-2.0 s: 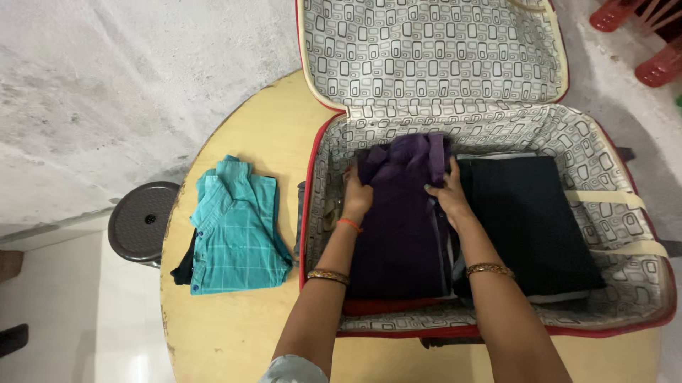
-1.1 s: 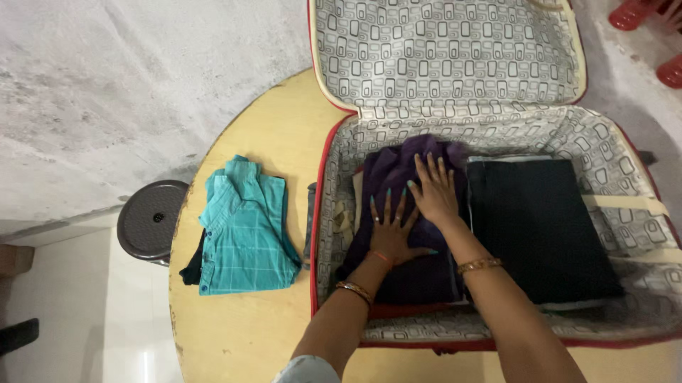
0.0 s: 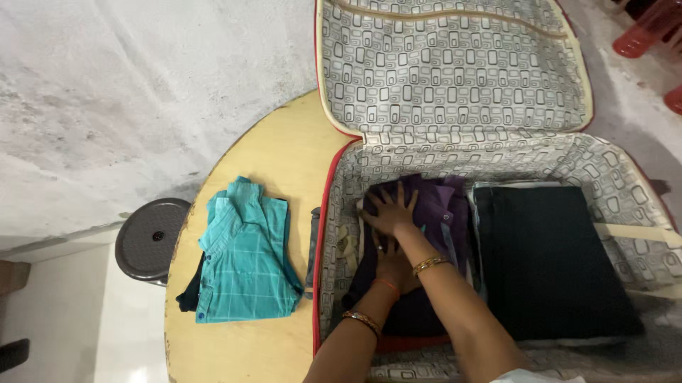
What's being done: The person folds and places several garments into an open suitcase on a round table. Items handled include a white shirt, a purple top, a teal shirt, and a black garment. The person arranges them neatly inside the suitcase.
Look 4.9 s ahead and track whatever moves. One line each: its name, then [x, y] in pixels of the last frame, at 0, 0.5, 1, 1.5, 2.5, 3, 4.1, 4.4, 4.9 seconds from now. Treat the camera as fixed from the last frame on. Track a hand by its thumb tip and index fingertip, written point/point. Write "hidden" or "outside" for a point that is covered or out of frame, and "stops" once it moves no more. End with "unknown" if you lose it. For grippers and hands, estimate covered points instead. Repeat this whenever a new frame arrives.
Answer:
left hand: [433, 276]/[418, 238] [433, 274]/[421, 226] [386, 311]/[405, 262] [386, 314]/[400, 254] [395, 296]/[404, 242] [396, 279]/[405, 250] [267, 313]/[280, 280] [234, 300]/[247, 269] [255, 282]/[262, 259]
right hand: [360, 215]/[369, 193] [432, 241]/[440, 203] [448, 319]/[476, 311] [464, 324]/[482, 326] [444, 330]/[438, 250] [462, 304]/[459, 257] [302, 320]/[302, 283] [261, 307]/[264, 268] [270, 291]/[270, 262]

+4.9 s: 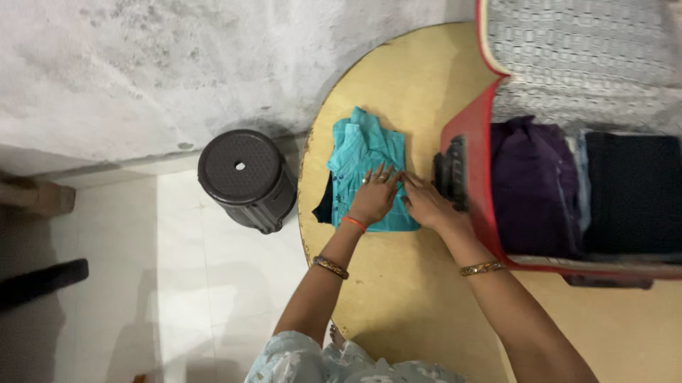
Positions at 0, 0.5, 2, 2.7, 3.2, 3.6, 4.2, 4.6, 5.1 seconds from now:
light teal checked shirt: [368, 165] [370, 174] [370, 172] [375, 174] [370, 177] [370, 185] [379, 205] [387, 207] [420, 207]
left hand: [394, 189]/[398, 170] [355, 195]/[352, 176] [333, 216]/[336, 214] [323, 202]/[341, 207] [342, 199]/[342, 195] [349, 212]/[339, 187] [350, 226]/[343, 195] [355, 235]/[349, 194] [379, 239]/[373, 189]
right hand: [405, 198]/[404, 174] [402, 208]/[405, 186] [415, 200]/[413, 195] [427, 192]/[416, 197] [402, 186]/[396, 191] [392, 206]/[396, 184] [403, 217]/[396, 187] [415, 225]/[407, 187] [455, 235]/[446, 185]

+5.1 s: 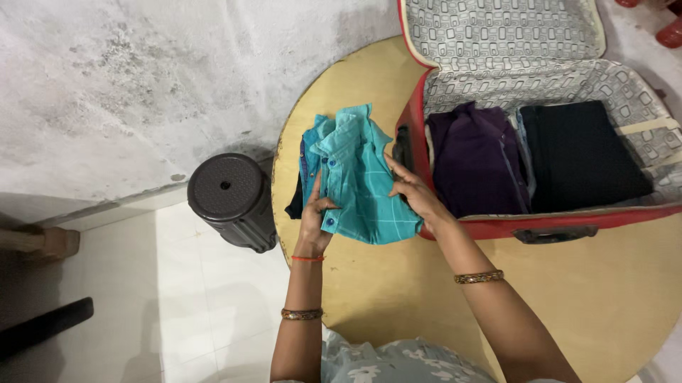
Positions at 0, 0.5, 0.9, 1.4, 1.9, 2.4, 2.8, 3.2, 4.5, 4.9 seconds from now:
light teal checked shirt: [365, 178] [403, 180] [457, 190] [535, 194] [529, 182] [508, 154] [496, 137] [469, 158] stops
left hand: [333, 207]/[327, 169] [367, 207]/[360, 158] [415, 211]/[408, 160] [494, 209]/[486, 158] [491, 190]/[483, 151] [471, 159]/[468, 128] [454, 142]/[456, 119] [436, 166]/[426, 146] [444, 168]/[431, 134] [440, 183]/[441, 149]
right hand: [392, 192]/[382, 155] [433, 198]/[425, 152] [490, 208]/[479, 160] [566, 210]/[553, 162] [558, 191]/[546, 155] [534, 159]/[524, 127] [524, 142]/[517, 111] [498, 167]/[496, 148] [488, 170]/[488, 140] [506, 185]/[491, 160]

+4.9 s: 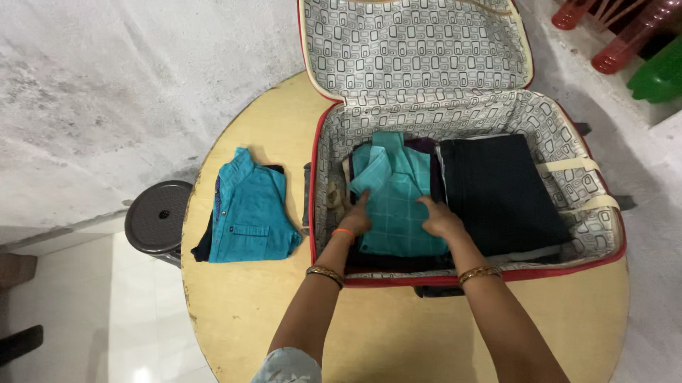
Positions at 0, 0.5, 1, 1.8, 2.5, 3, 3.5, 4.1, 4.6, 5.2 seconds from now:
left hand: [365, 224]/[367, 187] [371, 250]/[377, 201] [375, 227]/[375, 205] [359, 246]/[361, 218] [287, 257]/[289, 227] [250, 240]/[249, 214] [255, 232]/[255, 212] [236, 233]/[221, 223] [242, 239]/[224, 236] [234, 234]/[237, 227]
right hand: [430, 228]/[418, 199] [432, 245]/[417, 201] [411, 241]/[414, 197] [376, 250]/[371, 217] [295, 263]/[300, 227] [261, 248]/[261, 213] [269, 243]/[266, 212] [285, 246]/[293, 222] [289, 250]/[306, 226] [296, 230]/[309, 233]

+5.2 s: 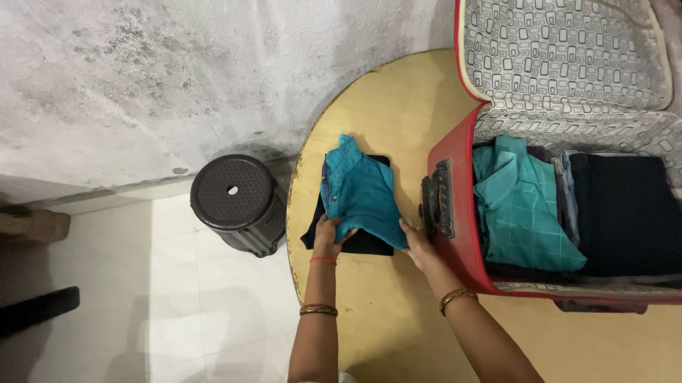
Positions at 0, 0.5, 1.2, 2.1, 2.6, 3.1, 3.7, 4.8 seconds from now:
teal-blue shirt with pocket: [362, 195] [362, 207] [379, 223] [496, 265] [579, 284] [579, 255] [578, 201] [522, 202]
left hand: [340, 219]/[339, 211] [332, 230]/[335, 219] [340, 239]/[338, 204] [445, 297]/[444, 227] [531, 309]/[530, 237] [537, 271]/[537, 212] [531, 212]/[538, 161] [478, 223]/[472, 187]
right hand: [403, 221]/[407, 223] [394, 232]/[390, 223] [415, 238]/[402, 211] [557, 307]/[541, 249] [650, 332]/[632, 269] [641, 292]/[618, 241] [634, 236]/[621, 192] [566, 242]/[559, 202]

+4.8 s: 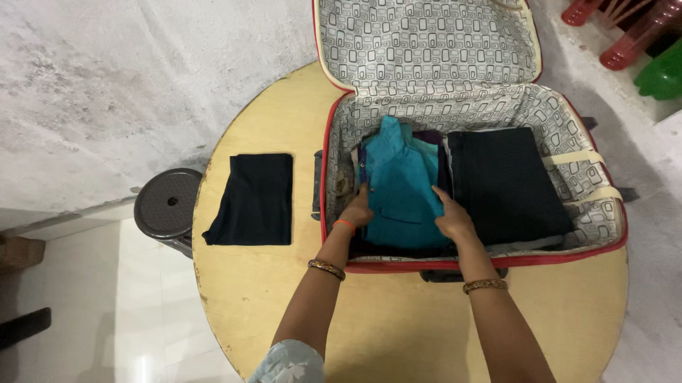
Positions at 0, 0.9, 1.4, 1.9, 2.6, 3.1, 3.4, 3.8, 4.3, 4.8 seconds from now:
left hand: [367, 213]/[364, 180] [373, 180]/[378, 153] [382, 192]/[390, 160] [381, 237]/[378, 182] [390, 208]/[398, 180] [359, 228]/[361, 197] [318, 236]/[315, 206] [272, 229]/[274, 202] [259, 225]/[260, 205] [254, 220]/[250, 205]
right hand: [441, 223]/[436, 187] [420, 187]/[413, 160] [406, 202]/[412, 161] [415, 218]/[414, 174] [407, 213]/[410, 184] [370, 228]/[370, 195] [329, 235]/[328, 204] [285, 233]/[285, 205] [270, 233]/[270, 208] [275, 235]/[279, 210]

